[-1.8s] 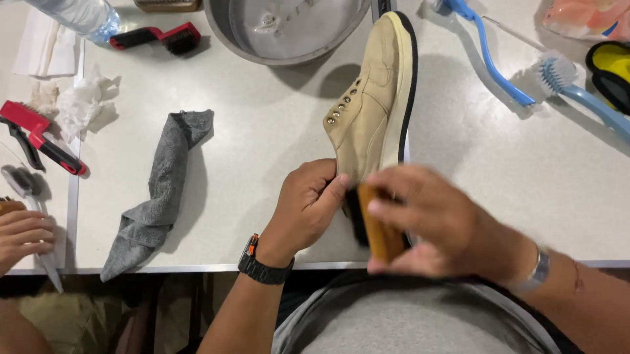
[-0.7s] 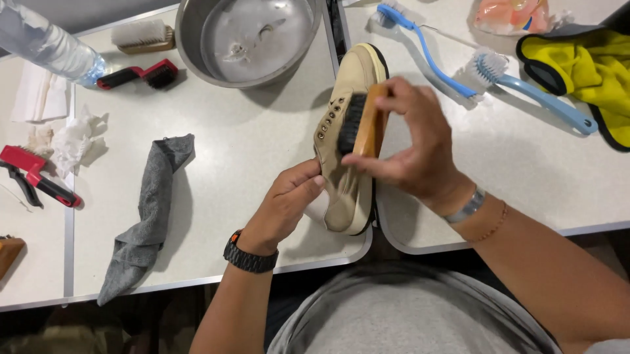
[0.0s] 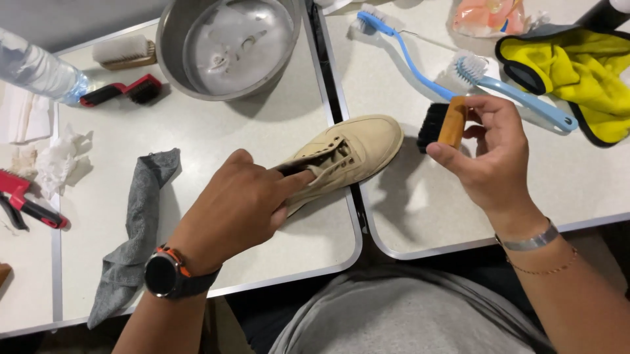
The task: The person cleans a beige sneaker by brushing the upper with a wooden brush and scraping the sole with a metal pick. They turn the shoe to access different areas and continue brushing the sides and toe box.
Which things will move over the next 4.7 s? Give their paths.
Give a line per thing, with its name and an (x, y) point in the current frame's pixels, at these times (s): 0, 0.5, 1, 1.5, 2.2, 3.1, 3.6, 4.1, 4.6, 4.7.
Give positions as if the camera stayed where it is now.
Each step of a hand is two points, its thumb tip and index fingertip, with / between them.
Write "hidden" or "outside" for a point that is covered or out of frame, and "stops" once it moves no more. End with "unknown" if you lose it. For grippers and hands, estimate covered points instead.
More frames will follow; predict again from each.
beige sneaker: (320, 165) (328, 161) (330, 159) (330, 160) (330, 157) (317, 156) (318, 155) (322, 150) (328, 154) (341, 167)
wooden brush with black bristles: (444, 128) (430, 181) (391, 161) (339, 202) (319, 206) (332, 155) (313, 188) (364, 212) (490, 169) (489, 169)
left hand: (280, 200)/(307, 181) (330, 197)/(306, 140) (320, 186)/(313, 138) (319, 190)/(314, 134) (303, 179)/(321, 127) (299, 183)/(320, 125) (298, 183)/(315, 120) (301, 178)/(327, 133) (308, 172)/(337, 154) (303, 177)/(339, 177)
right hand: (430, 147)/(466, 105) (420, 218)/(437, 165) (370, 202)/(404, 149) (334, 222)/(351, 178) (312, 233)/(326, 175) (318, 192)/(342, 132) (302, 229)/(315, 162) (369, 254)/(366, 183) (489, 195)/(502, 148) (489, 197)/(502, 149)

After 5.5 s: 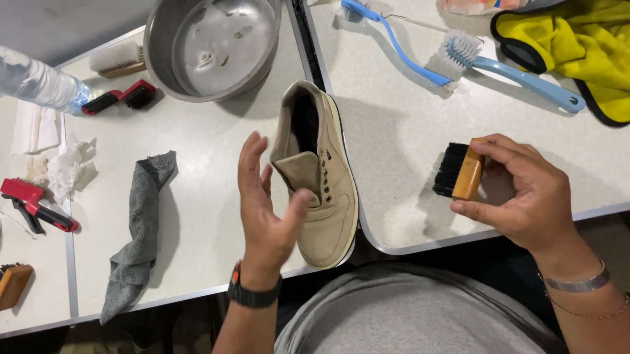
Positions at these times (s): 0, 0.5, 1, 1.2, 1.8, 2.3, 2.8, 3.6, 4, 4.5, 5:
beige sneaker: (317, 175) (312, 171) (307, 164) (297, 168) (300, 178) (299, 169) (305, 170) (322, 174) (323, 170) stops
wooden brush with black bristles: (461, 171) (452, 170) (371, 194) (357, 152) (303, 129) (290, 181) (304, 228) (338, 173) (327, 172) (300, 246) (304, 235)
left hand: (310, 191)/(271, 152) (316, 251)/(272, 173) (294, 245)/(258, 172) (291, 245)/(254, 179) (298, 253)/(260, 184) (296, 253)/(261, 182) (296, 248)/(261, 181) (313, 251)/(280, 191) (320, 251)/(280, 189) (306, 259)/(267, 201) (306, 261)/(267, 203)
right hand: (451, 205)/(475, 145) (440, 207)/(467, 147) (361, 242)/(393, 174) (349, 198)/(381, 126) (284, 183)/(312, 125) (283, 232)/(304, 166) (305, 264)/(313, 198) (323, 214)/(352, 164) (313, 220)/(333, 162) (302, 282)/(296, 222) (303, 277)/(300, 220)

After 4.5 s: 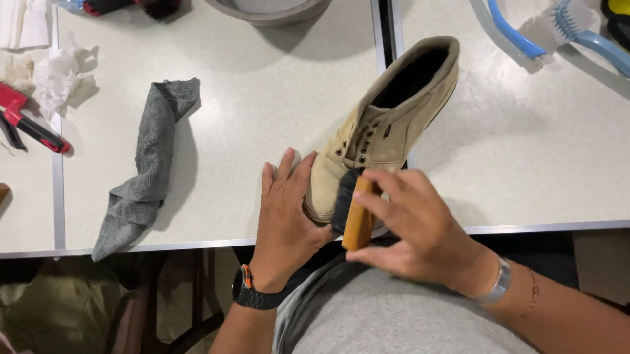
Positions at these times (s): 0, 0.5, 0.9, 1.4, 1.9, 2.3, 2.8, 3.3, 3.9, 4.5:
beige sneaker: (384, 133) (384, 128) (383, 126) (379, 122) (374, 122) (370, 124) (372, 123) (376, 123) (377, 126) (375, 129)
wooden brush with black bristles: (355, 208) (360, 197) (383, 184) (398, 156) (310, 211) (294, 184) (294, 161) (338, 220) (429, 189) (437, 110)
left hand: (342, 224)/(313, 154) (339, 226)/(311, 156) (349, 222)/(313, 156) (354, 226)/(299, 150) (326, 223)/(272, 144) (333, 217)/(259, 146) (338, 223)/(256, 144) (333, 225)/(303, 156) (340, 220)/(307, 160) (345, 219)/(315, 160)
right hand: (348, 248)/(360, 181) (349, 243)/(363, 180) (364, 223)/(389, 168) (372, 203)/(404, 147) (325, 253)/(297, 205) (303, 233)/(302, 190) (295, 203)/(296, 166) (349, 260)/(344, 217) (429, 229)/(426, 172) (410, 152)/(442, 97)

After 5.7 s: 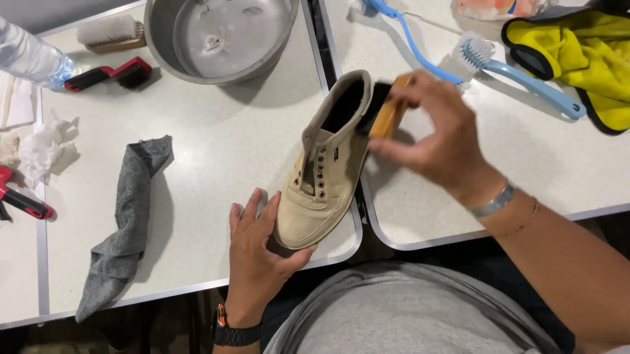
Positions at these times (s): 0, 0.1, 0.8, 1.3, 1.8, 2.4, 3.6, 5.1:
wooden brush with black bristles: (385, 110) (354, 185) (368, 171) (360, 200) (339, 194) (386, 201) (340, 177) (376, 117)
left hand: (315, 248)/(279, 193) (314, 247)/(278, 192) (315, 247)/(280, 191) (315, 247)/(280, 192) (314, 248)/(281, 191) (328, 195)/(313, 146) (316, 144)/(315, 165) (306, 145)/(308, 168)
right hand: (370, 148)/(391, 101) (350, 219)/(360, 167) (365, 210)/(370, 157) (358, 239)/(360, 185) (336, 238)/(344, 179) (383, 246)/(390, 186) (331, 221)/(348, 164) (340, 174)/(370, 117)

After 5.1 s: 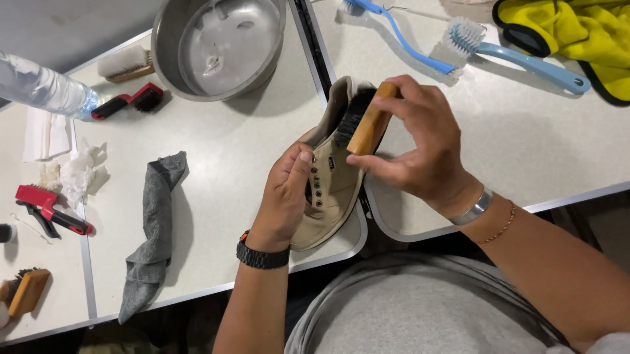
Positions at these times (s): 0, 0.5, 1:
wooden brush with black bristles: (366, 120) (318, 232) (334, 217)
right hand: (338, 177)/(360, 120) (316, 262)/(317, 211) (328, 255)/(335, 202)

